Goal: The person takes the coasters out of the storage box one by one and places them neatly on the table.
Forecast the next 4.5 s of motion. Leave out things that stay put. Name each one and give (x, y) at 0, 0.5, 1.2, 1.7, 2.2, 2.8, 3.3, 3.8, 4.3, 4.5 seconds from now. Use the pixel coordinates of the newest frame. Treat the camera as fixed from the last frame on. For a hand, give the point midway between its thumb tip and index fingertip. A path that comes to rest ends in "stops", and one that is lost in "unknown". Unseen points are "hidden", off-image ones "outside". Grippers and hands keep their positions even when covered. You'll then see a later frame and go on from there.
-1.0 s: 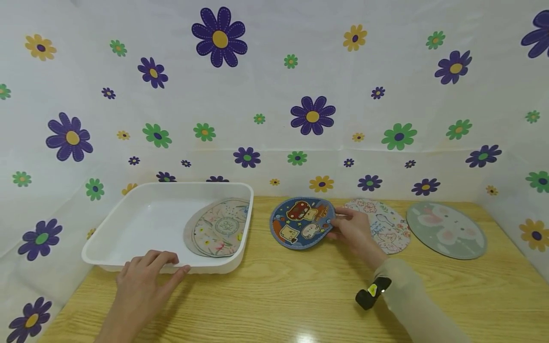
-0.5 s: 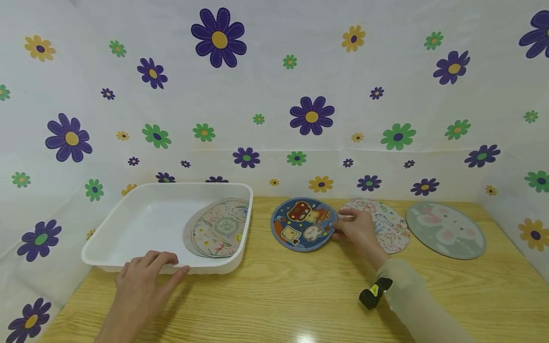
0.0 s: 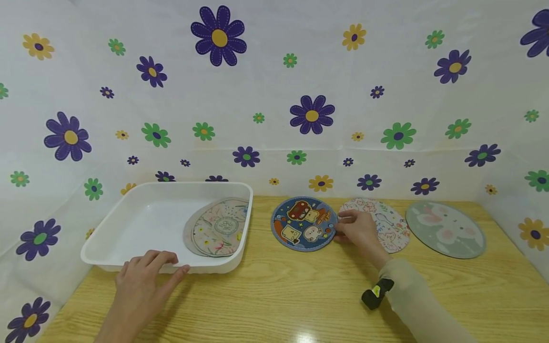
white plastic storage box: (171, 226) (170, 226) (171, 225) (171, 227) (171, 231) (172, 234) stops
left hand: (181, 259) (182, 260) (182, 260) (182, 262) (183, 268) (184, 271) (185, 274) stops
right hand: (324, 217) (325, 217) (330, 218) (325, 221) (319, 231) (309, 238) (296, 238) (286, 241) (272, 240) (265, 240)

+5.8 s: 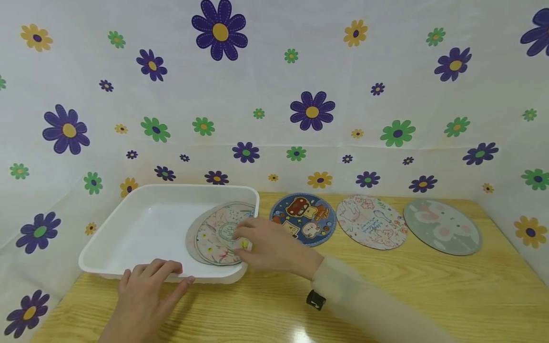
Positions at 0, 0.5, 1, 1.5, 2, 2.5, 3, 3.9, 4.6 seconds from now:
right hand: (228, 242) (214, 246) (212, 248) (213, 251) (215, 253) (219, 254) (219, 257) (219, 251) (211, 238)

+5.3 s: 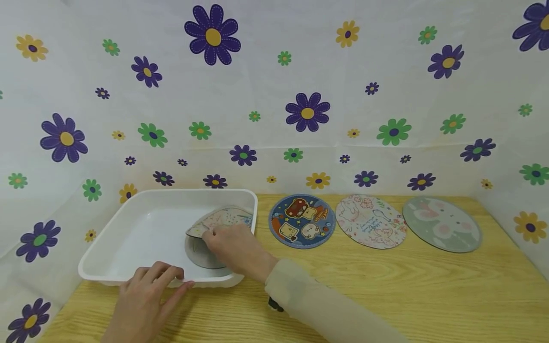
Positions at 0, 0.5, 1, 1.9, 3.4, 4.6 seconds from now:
stacked pastel floral coasters: (220, 225) (217, 224) (230, 225) (238, 225) (244, 223) (250, 223)
right hand: (207, 236) (198, 243) (221, 214) (250, 205) (263, 209) (273, 210)

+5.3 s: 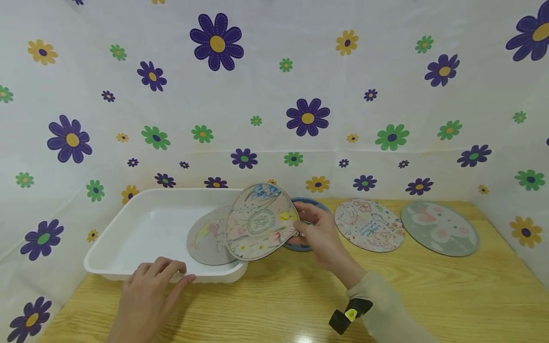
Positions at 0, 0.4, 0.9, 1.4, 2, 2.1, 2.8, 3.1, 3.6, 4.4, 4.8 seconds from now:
stacked pastel floral coasters: (261, 222) (270, 222) (280, 224) (290, 226) (312, 230) (316, 230) (331, 234) (339, 237) (352, 239) (373, 245) (378, 254)
right hand: (284, 210) (292, 210) (302, 213) (313, 216) (334, 219) (337, 220) (353, 226) (360, 229) (373, 232) (391, 239) (398, 246)

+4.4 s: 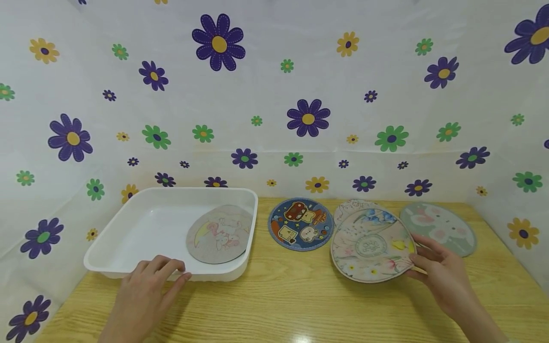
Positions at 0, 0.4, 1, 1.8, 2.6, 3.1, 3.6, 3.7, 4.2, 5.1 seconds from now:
stacked pastel floral coasters: (372, 246) (377, 255) (390, 262) (418, 280) (429, 285) (433, 286) stops
right hand: (390, 239) (397, 247) (411, 256) (438, 269) (450, 274) stops

